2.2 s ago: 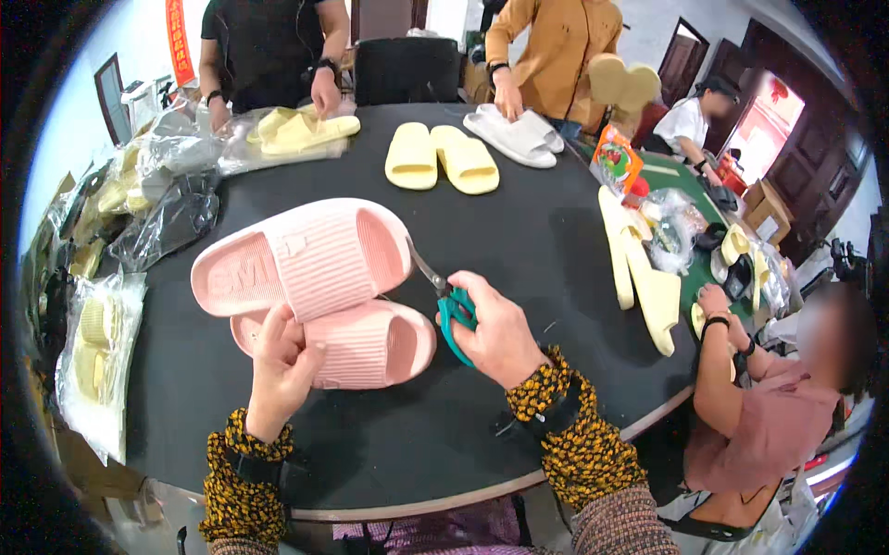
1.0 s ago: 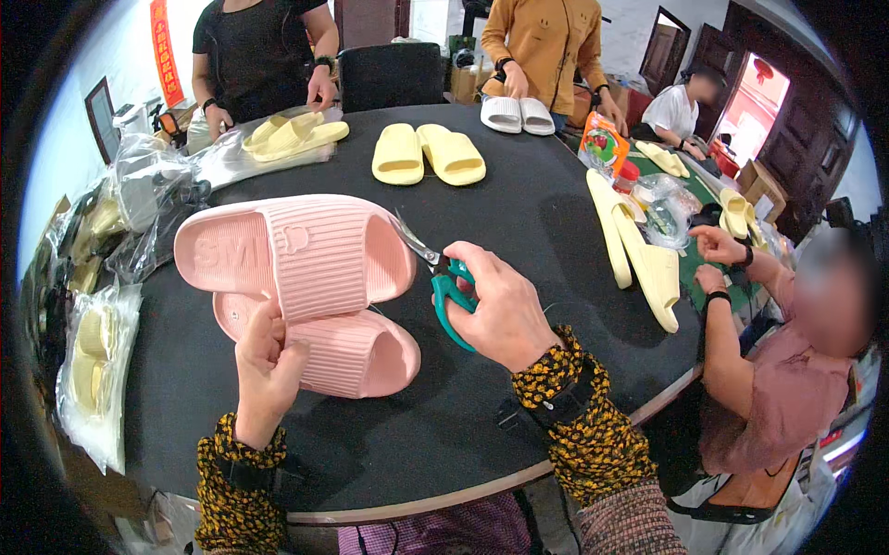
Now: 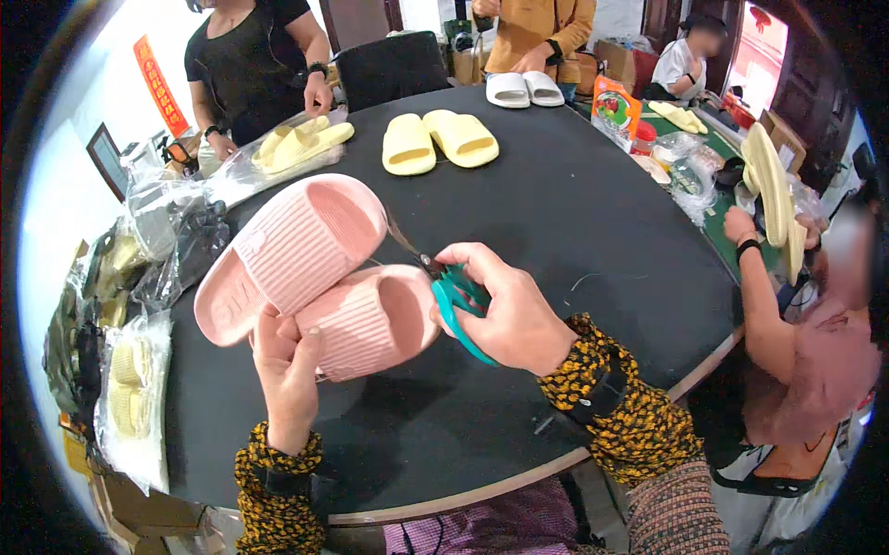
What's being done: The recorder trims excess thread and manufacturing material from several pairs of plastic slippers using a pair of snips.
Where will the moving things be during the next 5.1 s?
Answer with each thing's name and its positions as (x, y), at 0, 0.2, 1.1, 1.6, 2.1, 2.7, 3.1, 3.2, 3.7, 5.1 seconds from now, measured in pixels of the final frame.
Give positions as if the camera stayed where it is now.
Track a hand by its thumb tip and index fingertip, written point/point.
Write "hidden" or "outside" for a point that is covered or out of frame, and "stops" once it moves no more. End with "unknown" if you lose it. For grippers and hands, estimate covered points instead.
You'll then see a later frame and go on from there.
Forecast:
pair of pink slippers: (314, 282) (312, 279) (332, 285) (333, 283) (335, 284) (339, 285) (341, 286) (341, 286) (338, 285) (317, 275)
teal-handled snips: (439, 275) (425, 301) (424, 304) (423, 302) (426, 298) (431, 294) (429, 293) (429, 293) (433, 288) (437, 296)
left hand: (315, 327)/(290, 282) (321, 330)/(288, 279) (317, 332)/(309, 292) (308, 329)/(302, 294) (317, 332)/(307, 293) (320, 333)/(314, 293) (328, 338)/(319, 297) (329, 339)/(321, 296) (328, 336)/(317, 299) (319, 330)/(294, 284)
right hand: (439, 308)/(447, 258) (428, 333)/(432, 280) (430, 333)/(426, 280) (429, 330)/(425, 286) (429, 330)/(428, 283) (430, 327)/(430, 280) (429, 330)/(432, 276) (430, 330)/(434, 277) (426, 327)/(431, 273) (439, 325)/(442, 274)

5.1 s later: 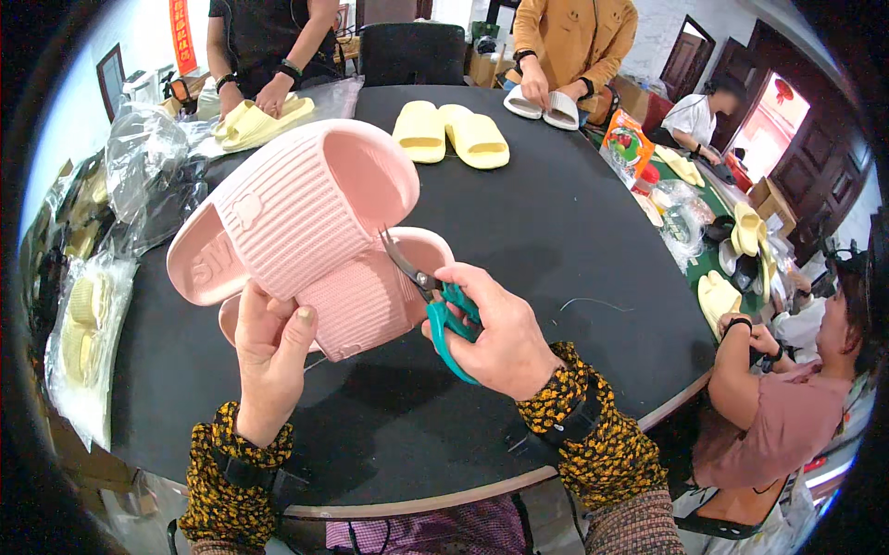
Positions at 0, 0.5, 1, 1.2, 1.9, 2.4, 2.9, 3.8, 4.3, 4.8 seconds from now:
pair of pink slippers: (311, 247) (316, 251) (320, 253) (315, 256) (312, 254) (315, 257) (335, 269) (342, 291) stops
teal-handled snips: (433, 293) (425, 303) (437, 290) (438, 293) (443, 295) (444, 294) (466, 271) (469, 262) stops
left hand: (303, 308)/(283, 251) (297, 301)/(292, 263) (299, 304)/(293, 260) (301, 307)/(296, 259) (295, 304)/(291, 262) (305, 310)/(300, 264) (290, 298)/(294, 268) (309, 305)/(308, 274) (318, 306)/(320, 279) (318, 311)/(321, 281)
right hand: (429, 323)/(443, 271) (429, 329)/(437, 283) (446, 314)/(452, 270) (456, 316)/(456, 273) (460, 318)/(458, 277) (458, 320)/(459, 279) (460, 297)/(477, 251) (474, 294)/(488, 243) (472, 298)/(485, 256) (481, 294)/(494, 248)

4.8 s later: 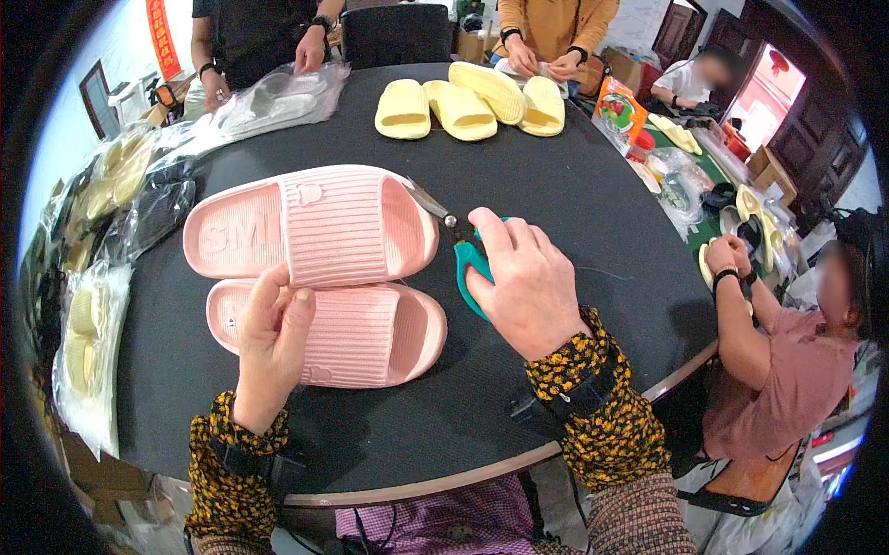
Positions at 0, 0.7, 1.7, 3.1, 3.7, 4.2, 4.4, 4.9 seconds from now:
pair of pink slippers: (325, 271) (322, 270) (321, 269) (310, 249) (312, 247) (310, 248) (311, 248) (302, 243)
teal-handled snips: (461, 233) (460, 235) (458, 233) (438, 252) (431, 262) stops
left hand: (305, 292)/(307, 262) (315, 300)/(314, 277) (312, 298)/(313, 278) (292, 283)/(288, 251) (293, 282)/(290, 249) (292, 283)/(289, 249) (293, 284)/(292, 251) (291, 284)/(286, 245)
right hand: (472, 264)/(481, 216) (471, 263)/(478, 215) (471, 261)/(474, 211) (438, 280)/(449, 239) (435, 290)/(443, 249) stops

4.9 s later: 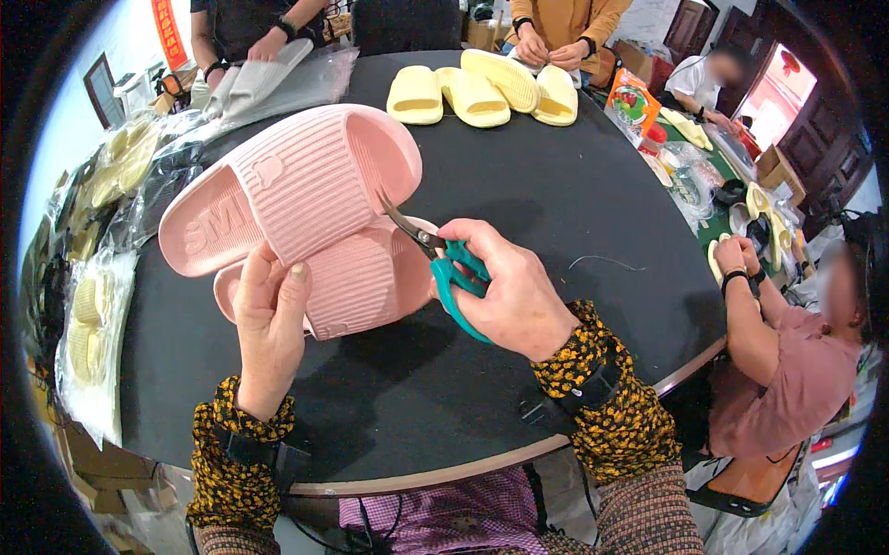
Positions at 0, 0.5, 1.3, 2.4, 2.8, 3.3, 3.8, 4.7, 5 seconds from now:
pair of pink slippers: (310, 226) (314, 226) (298, 216) (305, 217) (307, 216) (308, 219) (317, 221) (343, 245) (343, 245)
teal-handled snips: (438, 250) (430, 255) (414, 283) (416, 274) (419, 270) (423, 264) (434, 254) (431, 261) (438, 249)
left hand: (298, 267)/(294, 228) (297, 268)/(295, 230) (280, 260)/(274, 222) (286, 264)/(279, 223) (288, 267)/(275, 220) (289, 271)/(278, 225) (283, 262)/(284, 231) (194, 336)/(202, 314) (153, 447)/(161, 437)
right hand: (441, 279)/(447, 234) (434, 290)/(435, 242) (412, 311)/(405, 287) (423, 293)/(400, 289) (426, 286)/(402, 286) (430, 277)/(410, 284) (433, 269)/(424, 272) (426, 291)/(417, 259) (434, 277)/(427, 254)

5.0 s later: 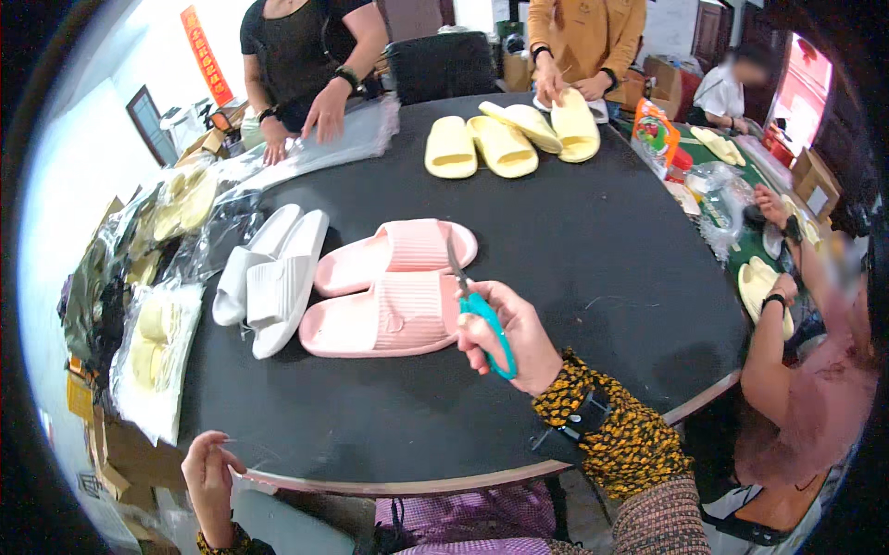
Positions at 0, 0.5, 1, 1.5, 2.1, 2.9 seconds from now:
pair of pink slippers: (392, 289) (392, 289) (392, 289) (404, 281) (431, 252) (606, 259)
teal-handled snips: (467, 297) (470, 305) (472, 289) (475, 285) (479, 291) (521, 287)
left hand: (214, 444)/(222, 436) (247, 495)/(245, 488) (337, 336)/(338, 311) (388, 265)/(401, 251) (412, 252)/(412, 231) (380, 218)/(381, 207)
right hand: (462, 320)/(459, 300) (458, 323)/(456, 305) (464, 311)/(465, 289) (465, 303)/(468, 276) (464, 312)/(475, 273) (498, 320)/(505, 272)

